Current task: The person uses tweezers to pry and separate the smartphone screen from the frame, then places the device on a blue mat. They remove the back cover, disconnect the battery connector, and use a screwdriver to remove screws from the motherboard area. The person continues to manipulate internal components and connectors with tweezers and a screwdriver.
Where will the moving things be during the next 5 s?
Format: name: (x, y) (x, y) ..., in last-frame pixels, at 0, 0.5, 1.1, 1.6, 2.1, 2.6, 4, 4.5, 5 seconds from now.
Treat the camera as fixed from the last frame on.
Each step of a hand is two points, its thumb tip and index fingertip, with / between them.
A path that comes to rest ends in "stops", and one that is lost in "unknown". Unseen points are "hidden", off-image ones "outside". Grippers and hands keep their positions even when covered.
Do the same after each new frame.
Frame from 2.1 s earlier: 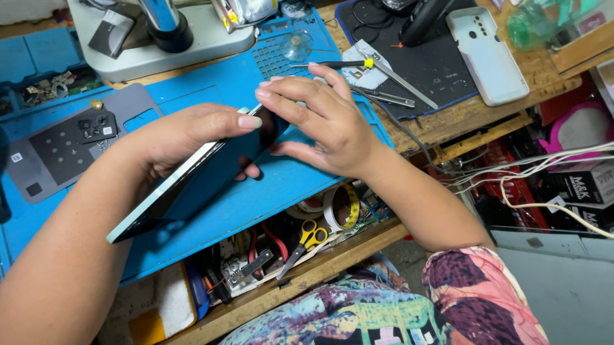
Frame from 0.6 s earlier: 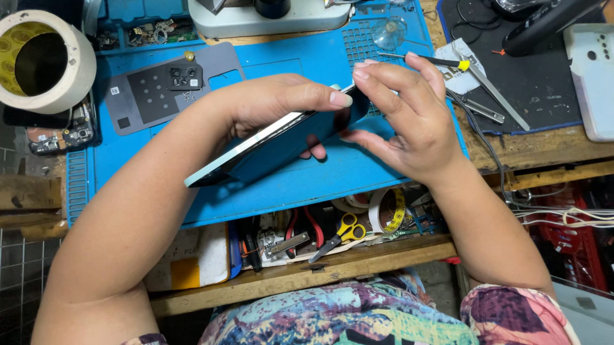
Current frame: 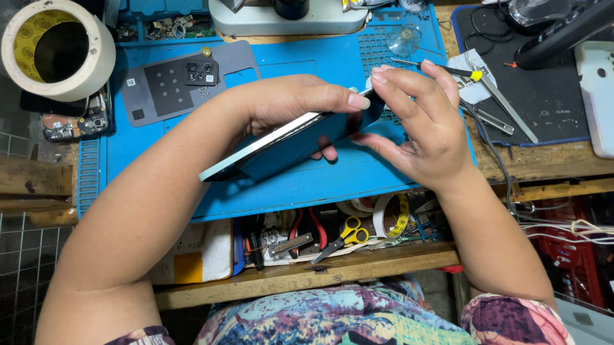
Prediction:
smartphone with light blue frame: (291, 140) (293, 143) (301, 158) (302, 159) (303, 160) (295, 150) (297, 148) (293, 150) (288, 157)
long metal tweezers: (506, 105) (506, 105) (506, 105) (506, 105) (506, 105) (506, 105) hidden (481, 84) (456, 111)
left hand: (363, 102)/(355, 131) (365, 102)/(351, 136) (360, 112)/(356, 137) (362, 113)/(349, 138) (362, 116)/(351, 138) (362, 109)/(360, 136) (363, 118)/(351, 144) (363, 117)/(353, 141) (366, 127)/(358, 141)
right hand: (358, 144)/(376, 82) (356, 147)/(378, 91) (376, 135)/(387, 125) (383, 135)/(389, 133) (385, 130)/(390, 136) (368, 122)/(383, 103) (479, 86)/(480, 71) (483, 92)/(486, 72) (465, 105)/(460, 78)

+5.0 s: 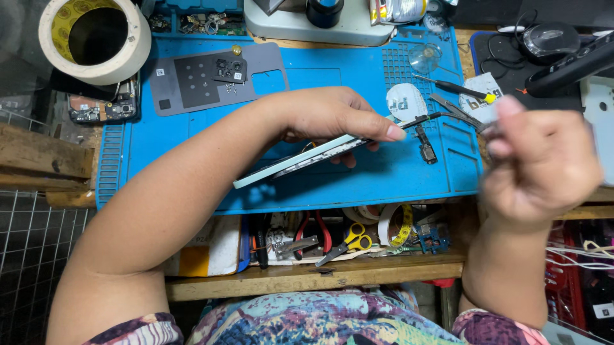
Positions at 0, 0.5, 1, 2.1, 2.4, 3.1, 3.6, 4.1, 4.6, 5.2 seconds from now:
long metal tweezers: (489, 128) (406, 152) (406, 150) (405, 151) (404, 151) (405, 144) stops
left hand: (398, 136)/(382, 148) (400, 137)/(395, 148) (399, 136)/(394, 148) (400, 136)/(387, 151) stops
right hand: (501, 123)/(502, 97) (412, 150)/(394, 144) (408, 148)/(392, 139) (406, 151)/(387, 144) (403, 153)/(387, 142) (397, 144)/(382, 139) (405, 143)/(384, 138) stops

